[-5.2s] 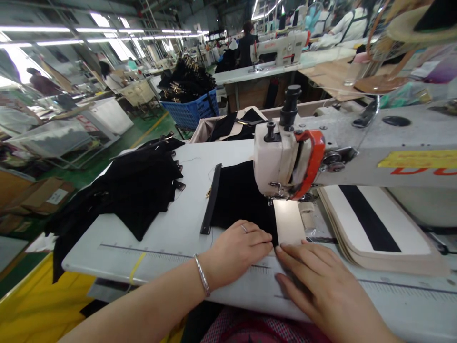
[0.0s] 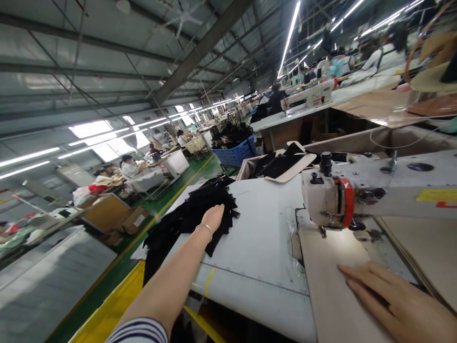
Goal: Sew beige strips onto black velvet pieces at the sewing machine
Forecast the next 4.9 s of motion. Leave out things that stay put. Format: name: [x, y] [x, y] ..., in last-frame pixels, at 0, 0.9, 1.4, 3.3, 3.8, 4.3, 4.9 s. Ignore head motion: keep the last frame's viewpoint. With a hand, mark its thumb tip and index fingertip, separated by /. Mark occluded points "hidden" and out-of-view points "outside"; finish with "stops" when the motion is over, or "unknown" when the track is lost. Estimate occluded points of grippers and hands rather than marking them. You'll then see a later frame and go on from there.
black velvet piece with zipper: [213, 202] [279, 289] [305, 306] [306, 296] [306, 290] [297, 256] [296, 233]
beige panel: hidden [357, 319] [381, 328] [378, 314] [377, 312] [361, 276] [352, 257]
left hand: [226, 213]/[224, 208] [289, 235]/[282, 232] [313, 244]/[315, 237] outside [347, 328]/[357, 295] [349, 342]/[360, 329] [330, 294]/[343, 295]

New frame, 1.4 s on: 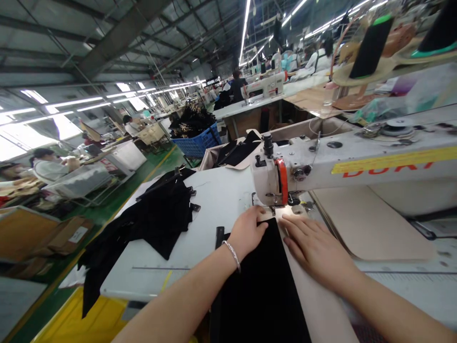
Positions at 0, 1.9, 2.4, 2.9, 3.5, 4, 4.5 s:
black velvet piece with zipper: [258, 281] [258, 273] [258, 268] [251, 239] [251, 217] [247, 201] [244, 188]
beige panel: [311, 281] [310, 272] [305, 268] [292, 239] [286, 222] [279, 211] [275, 205]
left hand: [265, 224]/[267, 218] outside/[298, 339] [288, 290]/[296, 260] [288, 303]/[297, 288] [277, 265]/[287, 263] [270, 237]/[279, 235] [268, 218]/[275, 218]
right hand: [289, 240]/[281, 222] outside unknown

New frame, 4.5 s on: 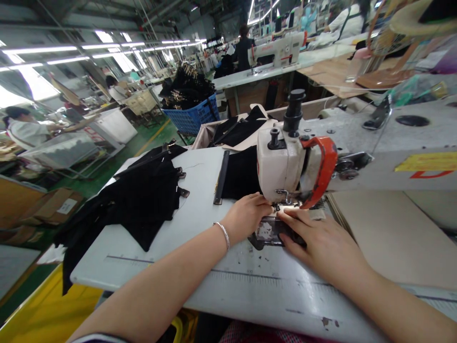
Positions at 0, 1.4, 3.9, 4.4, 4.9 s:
black velvet piece with zipper: [241, 175] [243, 141] hidden hidden hidden
beige panel: [287, 208] [267, 140] [232, 138] stops
black velvet piece with zipper: hidden hidden [135, 202] [128, 196] [98, 189]
beige panel: [396, 238] [396, 238] [292, 286] hidden hidden
left hand: [268, 214]/[276, 214] [237, 159]/[241, 158] [277, 236]/[286, 223] [164, 188]/[161, 178] [144, 182]/[149, 174]

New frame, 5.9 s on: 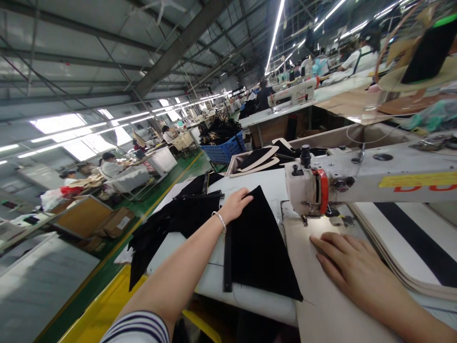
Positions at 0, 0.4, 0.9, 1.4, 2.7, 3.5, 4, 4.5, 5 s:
black velvet piece with zipper: [257, 246] [287, 289] [297, 285] [297, 278] [295, 279] [288, 244] [285, 223] [282, 208] [277, 196]
beige panel: [330, 291] [352, 306] [355, 292] [349, 283] [352, 274] [337, 252] [329, 235] [322, 223] [317, 216]
left hand: [254, 198]/[253, 201] [292, 228]/[293, 228] [298, 226]/[297, 228] [301, 230]/[303, 228] outside [324, 301]/[331, 283] [314, 290]/[327, 288] [310, 259]/[318, 255] [304, 236]/[311, 234]
right hand: [321, 261]/[314, 241] [323, 256]/[314, 236] [318, 258]/[311, 234] [318, 259]/[312, 235] outside unknown

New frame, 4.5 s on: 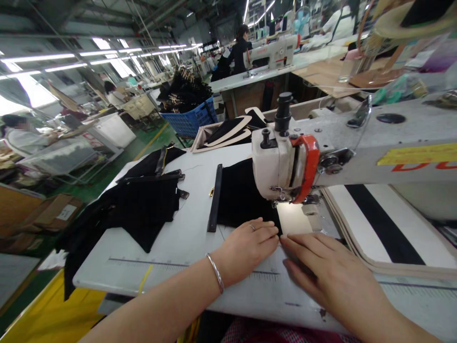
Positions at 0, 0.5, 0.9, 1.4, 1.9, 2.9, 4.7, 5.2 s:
black velvet piece with zipper: [243, 198] [238, 181] [237, 175] [238, 175] [219, 157] [211, 138] stops
beige panel: [293, 219] [287, 208] [286, 205] [287, 206] [246, 154] [227, 132] stops
beige panel: [384, 226] [384, 226] [384, 226] [384, 226] [384, 226] [387, 224] [297, 304] [295, 294]
left hand: [274, 249]/[282, 242] [269, 221]/[277, 218] [265, 212]/[274, 209] [264, 213]/[273, 212] [237, 185]/[246, 181] [229, 222]/[234, 206] [280, 247]/[287, 230] [278, 237]/[285, 223]
right hand: [293, 263]/[284, 243] [285, 236]/[280, 217] [283, 229]/[279, 209] [284, 232]/[279, 213] [288, 235]/[281, 213] [363, 253]/[369, 219] unknown

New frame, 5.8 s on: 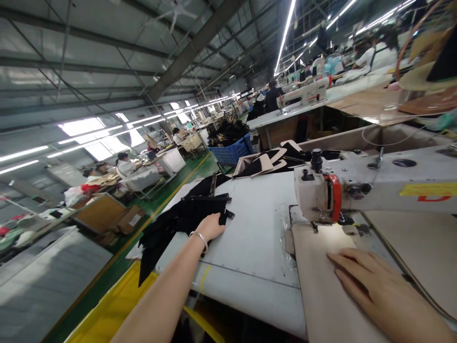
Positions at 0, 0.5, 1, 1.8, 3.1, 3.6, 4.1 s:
black velvet piece with zipper: [206, 212] [231, 272] [296, 302] [304, 302] [296, 284] [298, 272] [290, 242]
beige panel: [332, 286] [339, 304] [367, 320] [376, 328] [359, 293] [359, 289] [347, 262]
left hand: [222, 226]/[222, 217] [247, 212]/[250, 214] [301, 237]/[303, 234] [312, 231]/[313, 232] outside [333, 305]/[341, 280] [324, 316]/[341, 316]
right hand: [340, 278]/[330, 259] [337, 269]/[326, 255] [335, 262]/[322, 241] [329, 264]/[321, 239] unknown

